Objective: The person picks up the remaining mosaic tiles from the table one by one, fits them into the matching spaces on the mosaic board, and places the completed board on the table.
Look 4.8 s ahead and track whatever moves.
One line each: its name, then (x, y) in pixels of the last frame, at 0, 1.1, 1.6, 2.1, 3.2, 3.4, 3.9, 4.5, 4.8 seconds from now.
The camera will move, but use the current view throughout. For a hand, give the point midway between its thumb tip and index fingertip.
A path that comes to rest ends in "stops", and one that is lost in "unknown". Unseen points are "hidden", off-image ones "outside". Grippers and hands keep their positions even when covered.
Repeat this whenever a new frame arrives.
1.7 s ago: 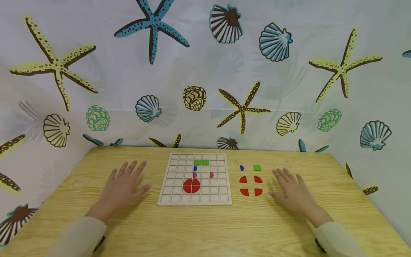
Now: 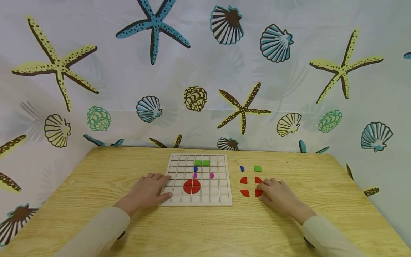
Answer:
red quarter-circle tile: (258, 193) (259, 192) (256, 190) (245, 188) (219, 188) (218, 189) (214, 189) stops
right hand: (242, 187) (242, 188) (239, 185) (229, 183) (205, 183) (203, 184) stops

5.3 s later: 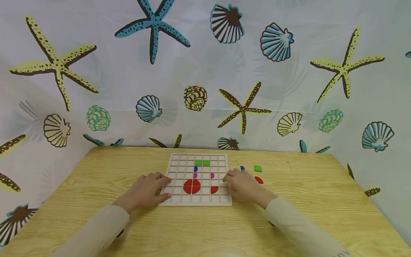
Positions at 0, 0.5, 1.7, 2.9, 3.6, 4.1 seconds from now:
red quarter-circle tile: hidden hidden (245, 192) (233, 188) (214, 188) (207, 189)
right hand: (211, 180) (222, 181) (231, 187) (220, 183) (202, 183) (196, 183)

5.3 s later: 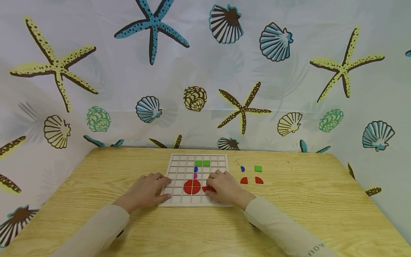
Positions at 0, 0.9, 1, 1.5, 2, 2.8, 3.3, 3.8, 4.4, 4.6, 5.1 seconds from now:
red quarter-circle tile: (244, 181) (244, 181) (244, 181) (244, 181) (244, 180) (244, 180) (242, 179) (228, 178) (213, 181) (209, 181) (206, 182)
right hand: (196, 183) (209, 177) (212, 176) (225, 175) (230, 175) (230, 176) (229, 175) (216, 174) (203, 176) (200, 177) (196, 177)

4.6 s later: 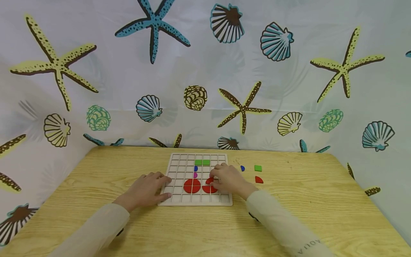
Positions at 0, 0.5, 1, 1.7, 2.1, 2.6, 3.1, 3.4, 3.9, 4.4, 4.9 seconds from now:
right hand: (200, 176) (196, 176) (196, 176) (196, 176) (197, 176) (202, 175) (216, 174) (224, 172) (236, 173) (243, 175) (243, 175)

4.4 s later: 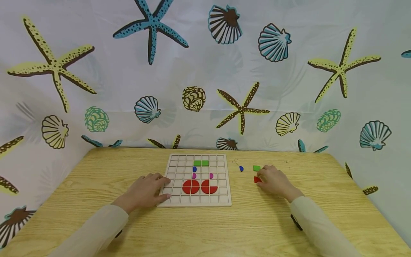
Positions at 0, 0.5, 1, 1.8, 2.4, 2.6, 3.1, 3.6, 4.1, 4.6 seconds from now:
red quarter-circle tile: (257, 180) (257, 180) (256, 179) (234, 179) (220, 180) (216, 181) stops
right hand: (242, 175) (241, 175) (240, 175) (220, 175) (208, 176) (204, 176) stops

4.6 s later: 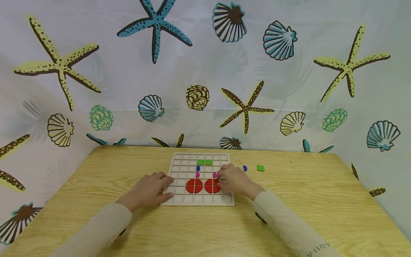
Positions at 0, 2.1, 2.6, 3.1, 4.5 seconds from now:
small blue semicircle tile: (245, 168) (245, 167) (245, 167) (243, 165) (216, 167)
right hand: (206, 176) (230, 164) (230, 164) (227, 162) (203, 164)

